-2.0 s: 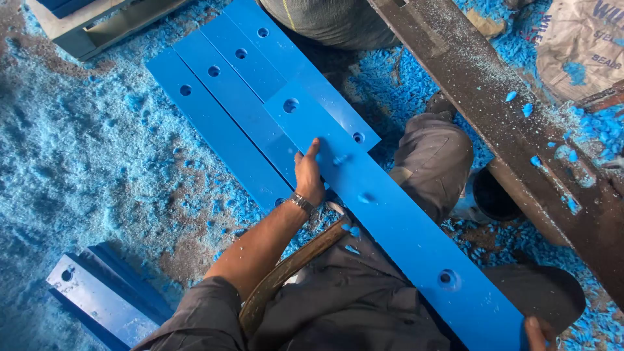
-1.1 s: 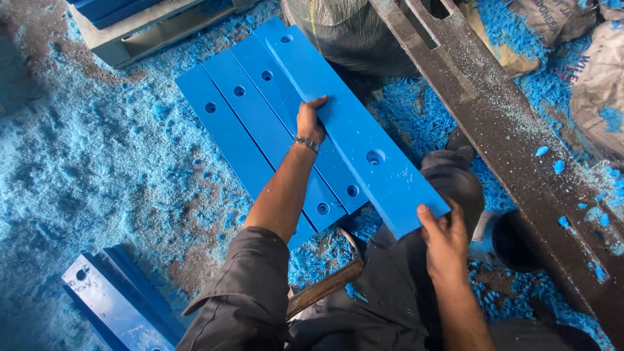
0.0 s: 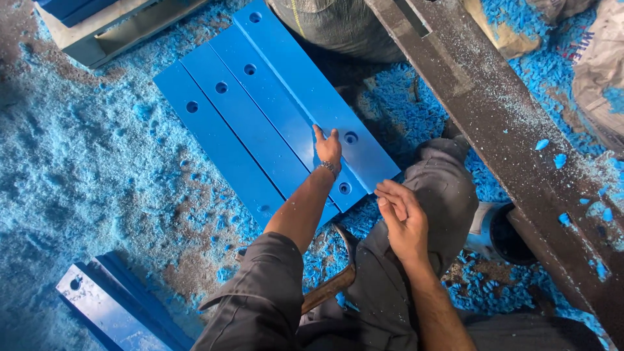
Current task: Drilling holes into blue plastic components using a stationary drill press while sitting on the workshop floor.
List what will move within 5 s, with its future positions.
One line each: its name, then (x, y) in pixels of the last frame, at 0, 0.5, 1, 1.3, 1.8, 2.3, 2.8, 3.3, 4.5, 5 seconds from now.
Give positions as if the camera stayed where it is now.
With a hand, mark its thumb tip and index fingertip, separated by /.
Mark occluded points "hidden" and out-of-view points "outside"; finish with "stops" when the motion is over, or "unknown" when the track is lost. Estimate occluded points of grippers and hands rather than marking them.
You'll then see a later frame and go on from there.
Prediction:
blue plastic plate with two holes: (314, 98) (310, 76) (316, 61) stops
left hand: (337, 129)/(314, 124) (377, 191)/(378, 154) (375, 176)/(382, 149) (374, 172)/(383, 145) (574, 321)/(587, 318) outside outside outside outside outside
right hand: (383, 200)/(387, 182) (385, 205)/(388, 194) (473, 285)/(468, 278) (518, 321)/(514, 315) outside outside outside outside outside outside

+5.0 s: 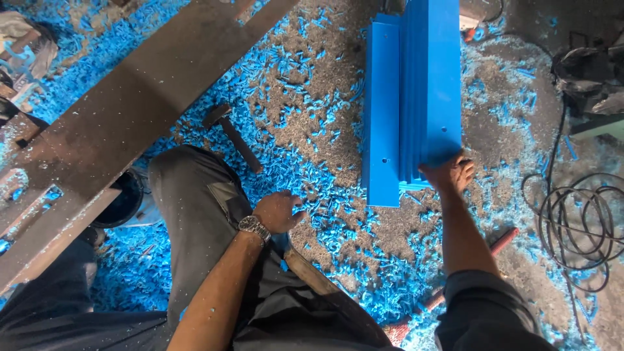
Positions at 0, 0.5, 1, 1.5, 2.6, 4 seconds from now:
blue plastic plate with two holes: (444, 76) (436, 134) (426, 175) (390, 225) outside hidden
left hand: (303, 216)/(298, 205) (378, 227)/(365, 222) (401, 224)/(389, 206) (355, 204)/(348, 193) outside outside
right hand: (419, 169)/(468, 149) (379, 224)/(431, 202) (376, 261)/(411, 238) (380, 175)/(359, 177) (145, 310)/(154, 314) (147, 295)/(151, 289)

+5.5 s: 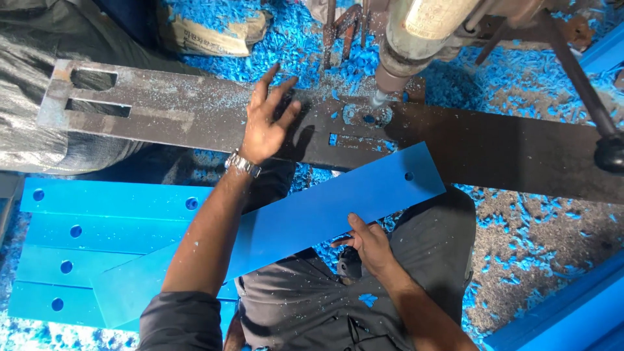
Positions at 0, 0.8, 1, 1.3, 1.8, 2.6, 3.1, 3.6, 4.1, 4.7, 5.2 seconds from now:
blue plastic plate with two holes: (278, 233) (271, 232) (273, 227) (273, 219) (261, 200) (256, 194) (260, 193) (258, 194) (260, 198) (258, 193) (259, 192)
spoked metal drill press feed handle: (536, 21) (536, 21) (528, 28) (498, 27) (498, 47) (499, 48) (524, 40) hidden hidden (524, 26) (519, 28)
left hand: (297, 105)/(292, 84) (322, 239)/(320, 186) (335, 231)/(332, 179) (333, 223)/(335, 173) (322, 196)/(333, 142) (356, 158)/(348, 99) (359, 158)/(348, 99) (358, 160)/(347, 101) (359, 160)/(349, 102) (359, 154)/(348, 96) (360, 155)/(341, 92)
right hand: (353, 216)/(338, 214) (451, 142)/(449, 141) (475, 61)/(499, 34) (476, 64)/(470, 75) (496, 81)/(476, 111) (487, 82)/(470, 89) (510, 22)/(501, 28) unknown

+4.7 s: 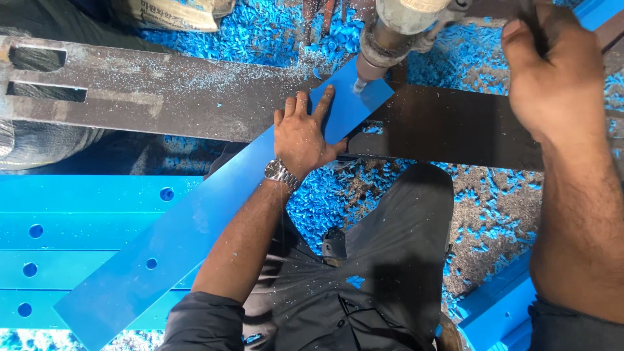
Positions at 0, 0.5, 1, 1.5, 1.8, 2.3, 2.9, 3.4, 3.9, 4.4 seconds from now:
spoked metal drill press feed handle: (529, 15) (521, 16) (513, 22) (511, 24) (512, 27) (509, 23) (505, 31) (509, 30) (508, 29) (503, 36)
left hand: (343, 147)/(330, 84) (344, 148)/(323, 80) (349, 148)/(307, 86) (347, 148)/(306, 87) (346, 148)/(305, 85) (347, 147)/(303, 87) (341, 152)/(298, 95) (341, 153)/(295, 102) (340, 153)/(291, 105) (338, 154)/(290, 107)
right hand: (523, 39)/(522, 32) (504, 32)/(492, 47) (500, 31)/(487, 59) (498, 39)/(484, 62) (496, 38)/(483, 62) (493, 39)/(484, 58) (490, 41)/(480, 60) (491, 46)/(482, 63) (490, 42)/(479, 59) (472, 49)/(469, 79)

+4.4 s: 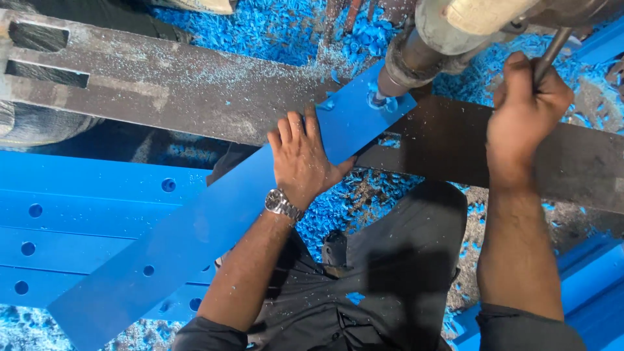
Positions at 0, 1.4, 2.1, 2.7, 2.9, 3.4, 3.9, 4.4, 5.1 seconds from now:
spoked metal drill press feed handle: (554, 49) (543, 57) (540, 57) (539, 56) (530, 53) (536, 50) (540, 50) (533, 52) (534, 42)
left hand: (352, 157)/(306, 103) (349, 163)/(304, 106) (348, 165)/(304, 112) stops
right hand: (515, 59)/(506, 91) (514, 52)/(498, 79) (513, 55)/(499, 81) (509, 49)/(494, 77) (508, 51)/(495, 76) (509, 52)/(493, 74) (515, 40)/(497, 67) (509, 43)/(491, 70) (520, 40)/(518, 45)

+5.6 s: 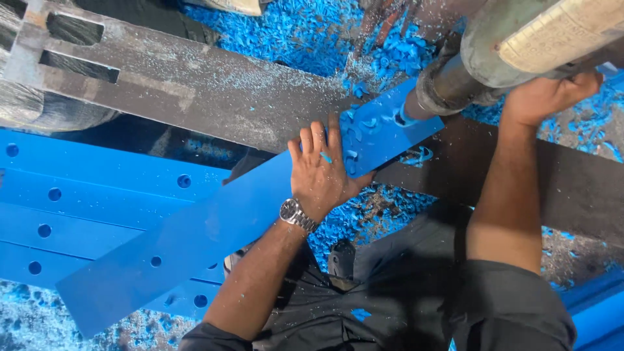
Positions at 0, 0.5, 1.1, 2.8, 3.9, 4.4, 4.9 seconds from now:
blue plastic plate with two holes: (260, 200) (249, 198) (252, 203) (254, 244) (284, 253) (292, 254) (288, 258)
spoked metal drill press feed handle: (580, 68) (575, 76) (570, 76) (584, 93) hidden hidden hidden
left hand: (371, 176)/(329, 113) (365, 177)/(326, 110) (366, 178)/(325, 114) (363, 259)/(354, 189) (361, 207)/(346, 201) (394, 229)/(365, 223) (390, 233)/(361, 226)
right hand: (560, 50)/(539, 58) (562, 57)/(568, 49) (556, 68)/(545, 73) (611, 88)/(603, 89) (436, 262)/(446, 260) (468, 265)/(472, 265) (443, 266)/(459, 253)

